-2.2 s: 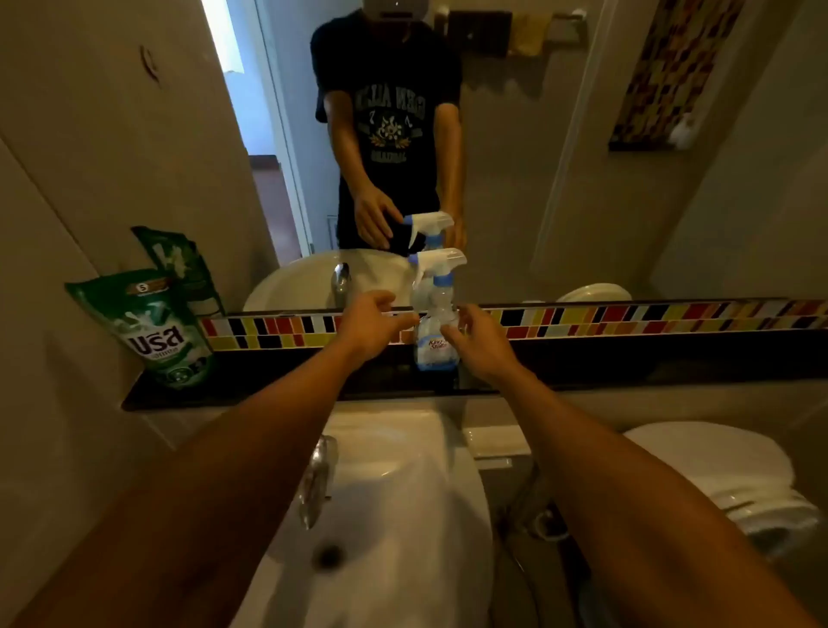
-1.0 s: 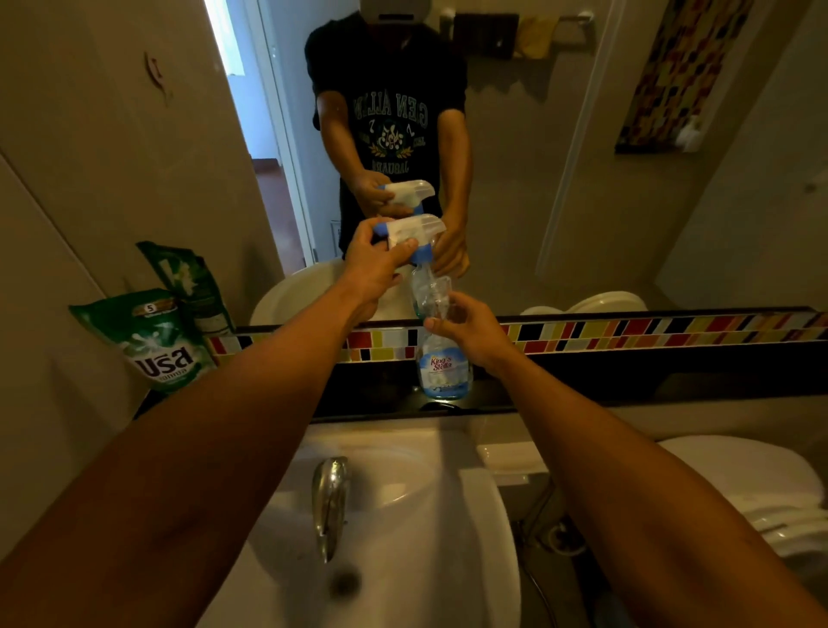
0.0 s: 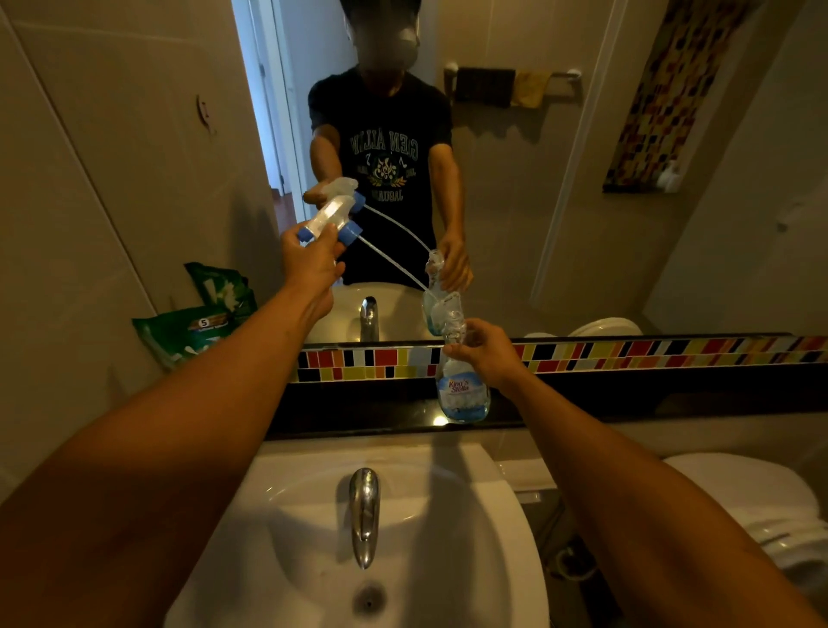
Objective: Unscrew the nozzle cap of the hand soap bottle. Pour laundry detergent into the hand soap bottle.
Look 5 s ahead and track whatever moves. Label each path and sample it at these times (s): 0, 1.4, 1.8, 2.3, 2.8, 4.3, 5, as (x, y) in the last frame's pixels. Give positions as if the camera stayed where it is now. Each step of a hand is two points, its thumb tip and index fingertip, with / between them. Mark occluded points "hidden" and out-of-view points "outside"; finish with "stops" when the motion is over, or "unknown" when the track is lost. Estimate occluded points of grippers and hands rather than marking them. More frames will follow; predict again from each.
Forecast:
clear spray bottle with blue label: (462, 379) (393, 373) (395, 368) (395, 370) (389, 373) (438, 347) (438, 347)
white and blue spray nozzle cap: (333, 219) (330, 381) (332, 398) (329, 398) (327, 398) (327, 398) hidden
green laundry detergent pouch: (188, 334) (188, 334) (188, 334) (188, 334) (188, 334) (208, 359) (276, 361)
left hand: (337, 227)/(320, 224) (325, 389)/(325, 391) (325, 416)/(317, 417) (318, 415)/(317, 413) (299, 402)/(285, 386) (159, 362)/(138, 320) (239, 333)/(233, 283)
right hand: (446, 349)/(453, 334) (391, 357)/(395, 336) (392, 354)/(394, 333) (397, 360)/(400, 331) (397, 367)/(411, 351) (249, 356)/(239, 355) (317, 358)/(308, 348)

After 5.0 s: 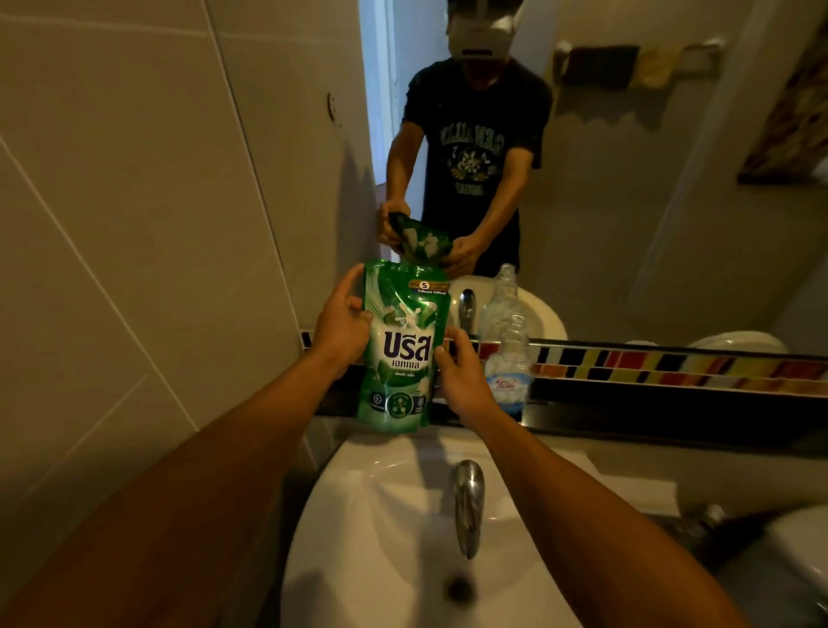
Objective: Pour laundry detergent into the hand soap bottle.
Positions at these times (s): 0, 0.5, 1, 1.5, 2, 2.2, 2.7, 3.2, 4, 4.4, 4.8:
green laundry detergent pouch: (402, 346) (466, 355) (468, 358) (464, 353) (460, 349) (460, 349) (459, 347) stops
left hand: (370, 316)/(367, 268) (443, 319)/(446, 269) (450, 323)/(453, 270) (448, 310)/(456, 265) (446, 306)/(454, 262) (445, 305)/(454, 261) (448, 301)/(456, 261) (452, 298)/(460, 256) stops
right hand: (437, 347)/(430, 336) (503, 357)/(501, 339) (505, 363)/(504, 346) (498, 359)/(497, 343) (500, 358)/(497, 345) (497, 358)/(497, 345) (497, 356)/(497, 343) stops

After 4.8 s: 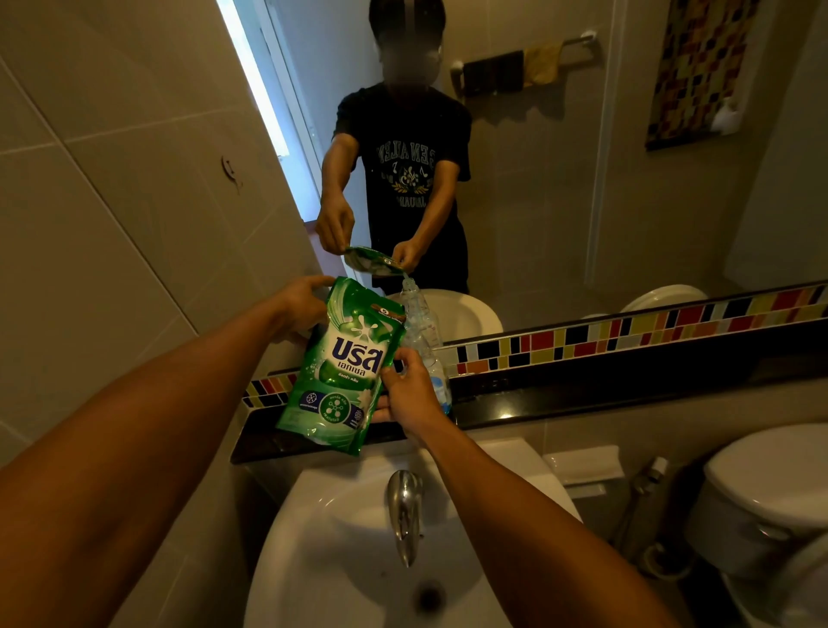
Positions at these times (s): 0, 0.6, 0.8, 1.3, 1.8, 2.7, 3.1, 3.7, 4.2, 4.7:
green laundry detergent pouch: (345, 365) (343, 365) (342, 364) (341, 363) (340, 361) (341, 362) (342, 362) (340, 362) (356, 369) (373, 380)
left hand: (324, 328)/(336, 283) (325, 325)/(336, 283) (329, 324)/(336, 283) (327, 323)/(336, 281) (324, 320)/(337, 279) (326, 317)/(340, 278) (325, 318)/(340, 278) (324, 318)/(340, 277) (330, 333)/(334, 289) (338, 353)/(338, 334)
right hand: (380, 366)/(381, 356) (378, 365)/(380, 356) (378, 366)/(379, 355) (376, 367)/(379, 354) (375, 364)/(378, 353) (376, 365)/(379, 353) (376, 366)/(379, 355) (377, 365)/(379, 354) (390, 371)/(388, 360) (409, 371)/(401, 368)

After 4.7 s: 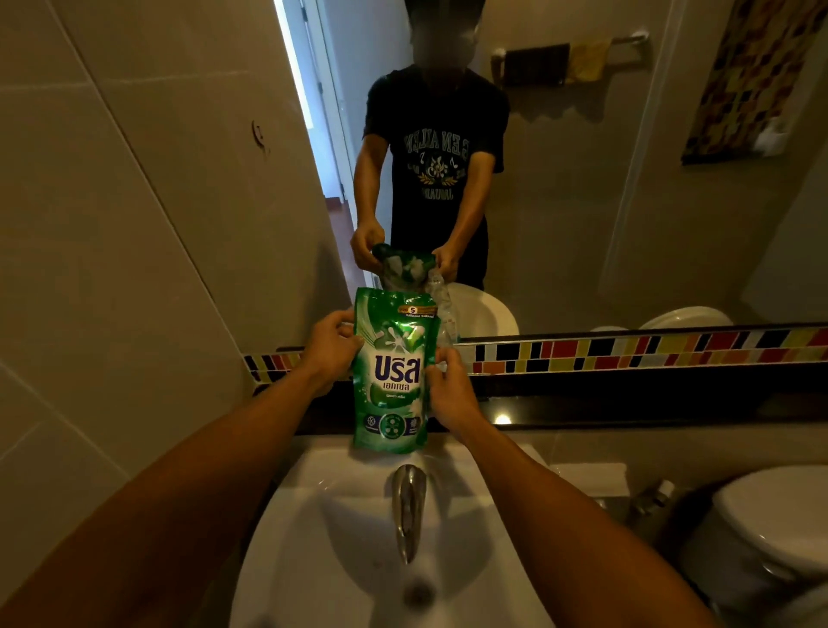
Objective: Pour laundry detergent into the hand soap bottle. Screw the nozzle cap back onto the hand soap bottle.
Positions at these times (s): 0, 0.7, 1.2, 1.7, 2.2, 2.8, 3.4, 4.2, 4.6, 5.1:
clear spray bottle with blue label: (448, 331) (448, 331) (448, 331) (448, 331) (448, 331) (448, 331) (437, 374) (455, 386) (481, 402) (494, 416)
white and blue spray nozzle cap: hidden hidden hidden hidden hidden (365, 399) (378, 391) (348, 364) (311, 322) (297, 299)
green laundry detergent pouch: (393, 370) (307, 367) (240, 356) (234, 355) stops
left hand: (360, 339)/(361, 319) (287, 358)/(283, 338) (224, 370)/(222, 349) (215, 375)/(212, 353) (296, 406)/(279, 395) (366, 410)/(357, 386) (388, 396)/(373, 386) (355, 370)/(347, 362) (317, 329)/(306, 326) (302, 305)/(289, 295)
right hand: (430, 366)/(423, 362) (366, 354)/(358, 354) (299, 350)/(291, 345) (292, 350)/(284, 348) (338, 384)/(345, 369) (437, 396)/(455, 378) (428, 355)/(444, 330) (441, 358)/(450, 340) (459, 367)/(470, 349) (461, 380)/(472, 356)

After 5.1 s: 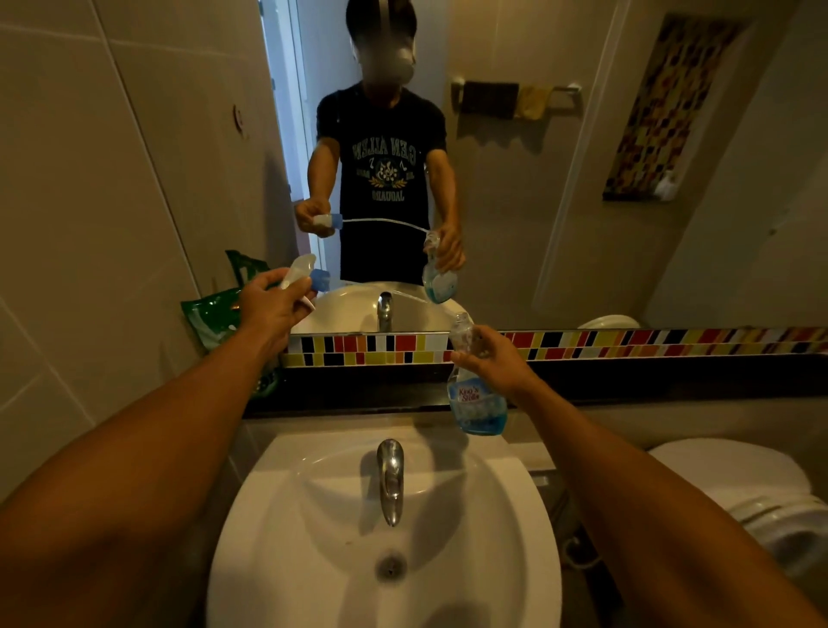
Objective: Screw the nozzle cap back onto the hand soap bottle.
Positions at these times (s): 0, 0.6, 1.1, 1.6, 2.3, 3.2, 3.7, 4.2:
clear spray bottle with blue label: (475, 388) (453, 382) (429, 375) (419, 387) stops
white and blue spray nozzle cap: (304, 274) (356, 240) (399, 269) (394, 275) (382, 275) (373, 277) (377, 276) (379, 274)
left hand: (310, 280)/(294, 271) (361, 255)/(352, 229) (398, 285)/(393, 255) (407, 299)/(390, 262) (394, 292)/(378, 260) (389, 292)/(370, 261) stops
right hand: (453, 352)/(460, 334) (428, 348)/(433, 332) (400, 333)/(406, 315) (396, 339)/(399, 324) (386, 338)/(392, 321) stops

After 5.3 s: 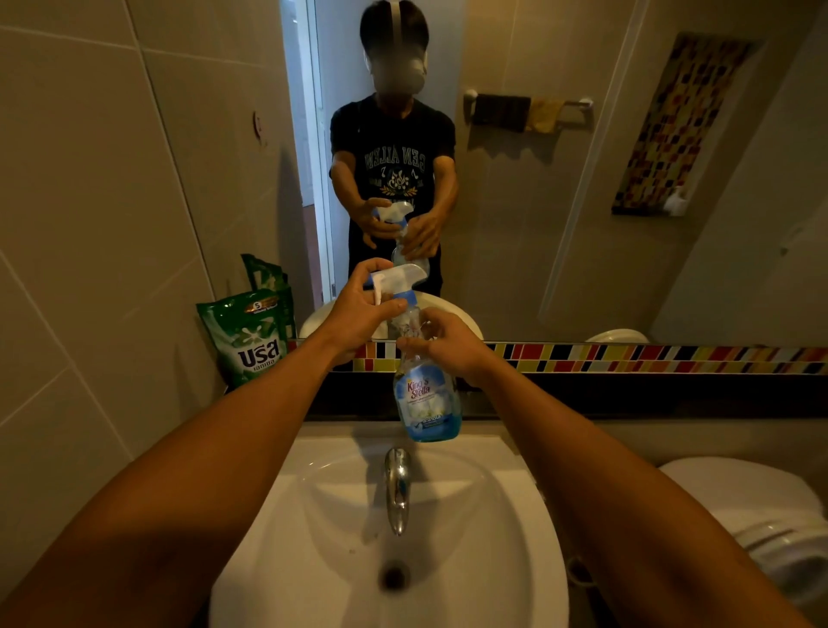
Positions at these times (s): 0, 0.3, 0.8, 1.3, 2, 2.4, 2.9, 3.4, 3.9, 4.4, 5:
clear spray bottle with blue label: (424, 391) (422, 394) (427, 398) (425, 392) (423, 393) (419, 395) (417, 399) (420, 399) (439, 375) (459, 366) (464, 362)
white and blue spray nozzle cap: (400, 278) (397, 281) (398, 287) (399, 280) (398, 281) (394, 282) (391, 286) (400, 291) (445, 300) (464, 303) (467, 306)
left hand: (404, 305)/(391, 267) (408, 304)/(392, 269) (407, 308)/(393, 273) (413, 302)/(394, 268) (409, 297)/(393, 268) (407, 300)/(387, 268) (403, 309)/(390, 273) (409, 310)/(397, 276) (417, 369)/(405, 348) (449, 388)/(447, 364) (459, 390)/(449, 360)
right hand: (398, 340)/(405, 329) (401, 347)/(403, 331) (403, 349)/(404, 333) (402, 343)/(404, 328) (398, 345)/(401, 330) (394, 345)/(397, 331) (393, 353)/(392, 335) (399, 354)/(399, 338) (434, 348)/(436, 327) (456, 344)/(460, 319) (462, 342)/(467, 317)

